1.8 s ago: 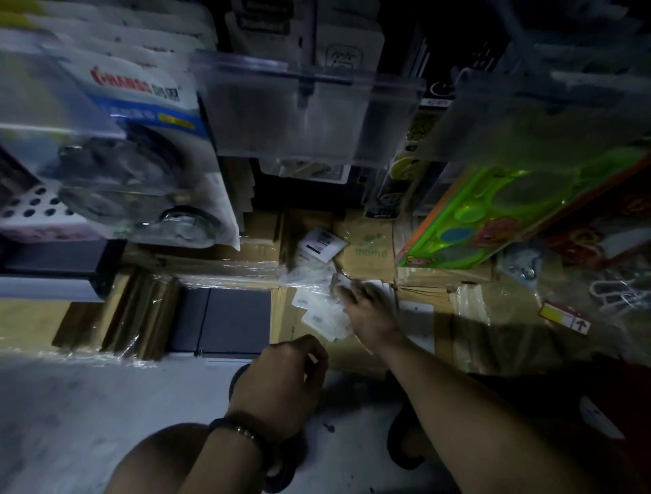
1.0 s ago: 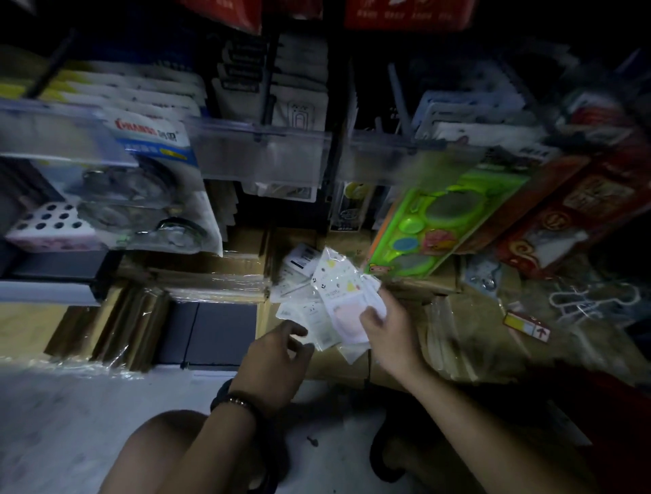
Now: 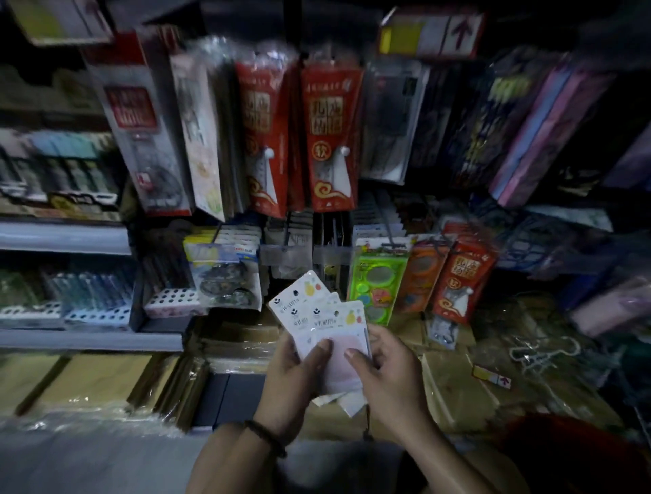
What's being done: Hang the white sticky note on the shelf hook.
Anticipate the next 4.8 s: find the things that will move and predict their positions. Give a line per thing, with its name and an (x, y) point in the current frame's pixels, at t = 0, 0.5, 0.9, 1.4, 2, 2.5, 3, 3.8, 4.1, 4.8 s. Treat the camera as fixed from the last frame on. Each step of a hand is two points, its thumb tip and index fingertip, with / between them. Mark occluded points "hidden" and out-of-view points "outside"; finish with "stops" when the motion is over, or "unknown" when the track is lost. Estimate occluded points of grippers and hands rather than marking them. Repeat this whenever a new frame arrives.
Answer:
pink peach sticky note pack: (340, 348) (403, 211) outside outside outside outside outside hidden hidden hidden
white sticky note pack with blue motif: (315, 318) (338, 207) (358, 23) outside outside outside outside outside outside outside
white sticky note pack with blue motif: (295, 295) (307, 149) outside outside outside outside outside outside outside outside
left hand: (322, 345)/(321, 326) (341, 224)/(336, 183) (347, 41)/outside outside outside outside outside outside outside outside
right hand: (348, 351)/(353, 331) (418, 222)/(433, 162) (506, 15)/outside outside outside outside outside outside outside outside

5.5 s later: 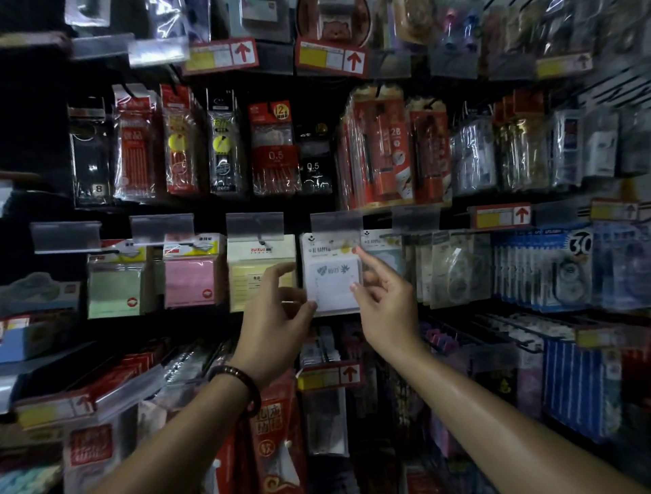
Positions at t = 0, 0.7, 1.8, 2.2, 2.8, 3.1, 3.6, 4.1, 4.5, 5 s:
white sticky note pack with blue motif: (333, 275) (330, 269) hidden hidden hidden hidden hidden hidden hidden (329, 261)
left hand: (312, 300)/(297, 264) (318, 312)/(315, 285) outside outside outside outside outside outside outside outside
right hand: (355, 284)/(361, 247) (351, 272)/(351, 245) outside outside outside outside outside outside outside outside

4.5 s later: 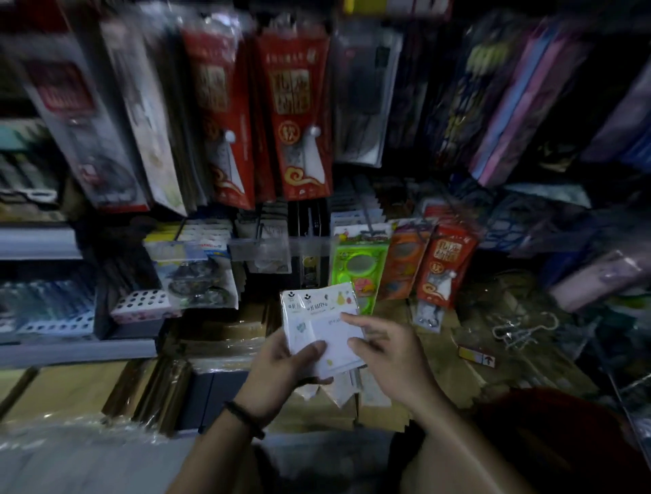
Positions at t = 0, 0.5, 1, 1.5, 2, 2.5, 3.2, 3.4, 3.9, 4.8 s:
white sticky note pack with yellow dots: (336, 329) (392, 163) outside outside outside outside hidden hidden hidden hidden
white sticky note pack with blue motif: (295, 326) (305, 173) outside outside outside outside outside outside outside outside
left hand: (324, 344)/(320, 328) (343, 185)/(336, 156) outside outside outside outside outside outside outside (291, 201)/(297, 195)
right hand: (349, 339)/(340, 313) (418, 193)/(413, 132) outside outside outside outside outside outside outside (435, 87)/(427, 94)

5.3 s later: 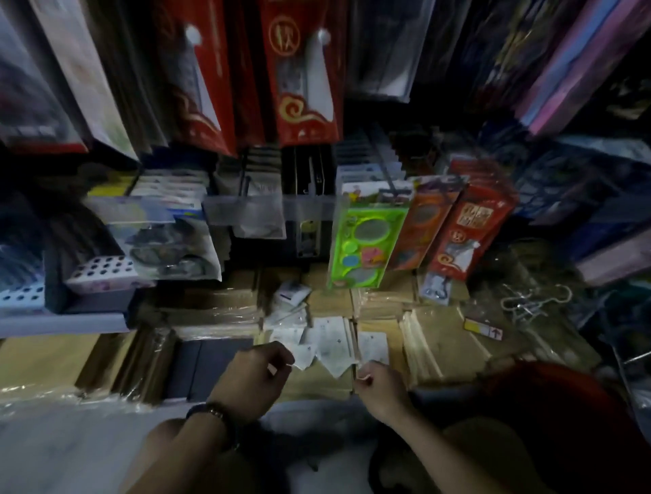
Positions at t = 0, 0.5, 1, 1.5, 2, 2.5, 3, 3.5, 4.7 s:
white sticky note pack with yellow dots: hidden hidden (330, 328) (313, 318) (322, 333) (356, 334) (414, 248) hidden hidden
pink peach sticky note pack: hidden hidden hidden hidden (306, 330) (319, 338) (335, 253) outside hidden
white sticky note pack with blue motif: hidden hidden hidden hidden (292, 327) (295, 332) (291, 240) outside hidden
left hand: (287, 367)/(293, 366) (290, 361)/(296, 359) (298, 366)/(304, 364) (316, 335)/(300, 326) (323, 342)/(320, 330) (332, 353)/(333, 334) (341, 276)/(335, 247) outside unknown
right hand: (357, 381)/(356, 384) (326, 347)/(352, 340) (330, 353)/(353, 331) (322, 336)/(321, 328) (328, 360)/(322, 333) (354, 349)/(371, 307) (421, 271)/(441, 204) unknown

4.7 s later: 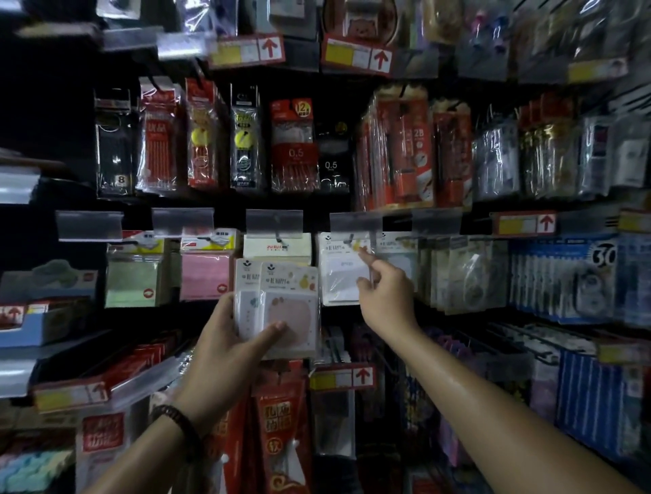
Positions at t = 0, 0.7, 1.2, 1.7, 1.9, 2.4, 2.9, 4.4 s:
white sticky note pack with yellow dots: (344, 269) (346, 250) hidden hidden hidden hidden hidden hidden
pink peach sticky note pack: (289, 311) (322, 303) (356, 272) (347, 270) (342, 268) (347, 266) hidden hidden
white sticky note pack with blue motif: (247, 295) (280, 293) (287, 301) (279, 294) (280, 299) (307, 301) (352, 281) (344, 266)
left hand: (280, 326)/(265, 294) (315, 319)/(297, 290) (287, 305)/(283, 286) (275, 300)/(275, 283) (273, 304)/(277, 284) (302, 312)/(298, 291) (338, 310)/(314, 270) (313, 346)/(311, 326)
right hand: (364, 277)/(362, 246) (340, 309)/(361, 265) (365, 294)/(377, 248) (355, 286)/(369, 252) (352, 283)/(366, 248) (359, 279)/(373, 250) (372, 304)/(380, 260) (362, 283)/(369, 244)

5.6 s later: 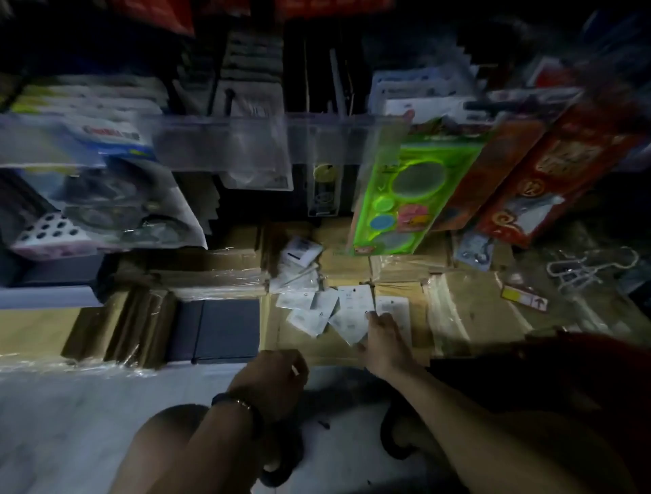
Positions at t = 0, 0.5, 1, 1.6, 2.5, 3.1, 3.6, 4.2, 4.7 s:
teal-bordered sticky note pack: hidden hidden (372, 308) (377, 337) (426, 360) hidden hidden hidden hidden
pink peach sticky note pack: hidden hidden hidden (341, 329) (347, 365) hidden hidden hidden hidden
left hand: (304, 369)/(307, 373) (303, 385)/(298, 388) (309, 378)/(306, 376) (359, 354)/(340, 349) (391, 390)/(371, 343) unknown

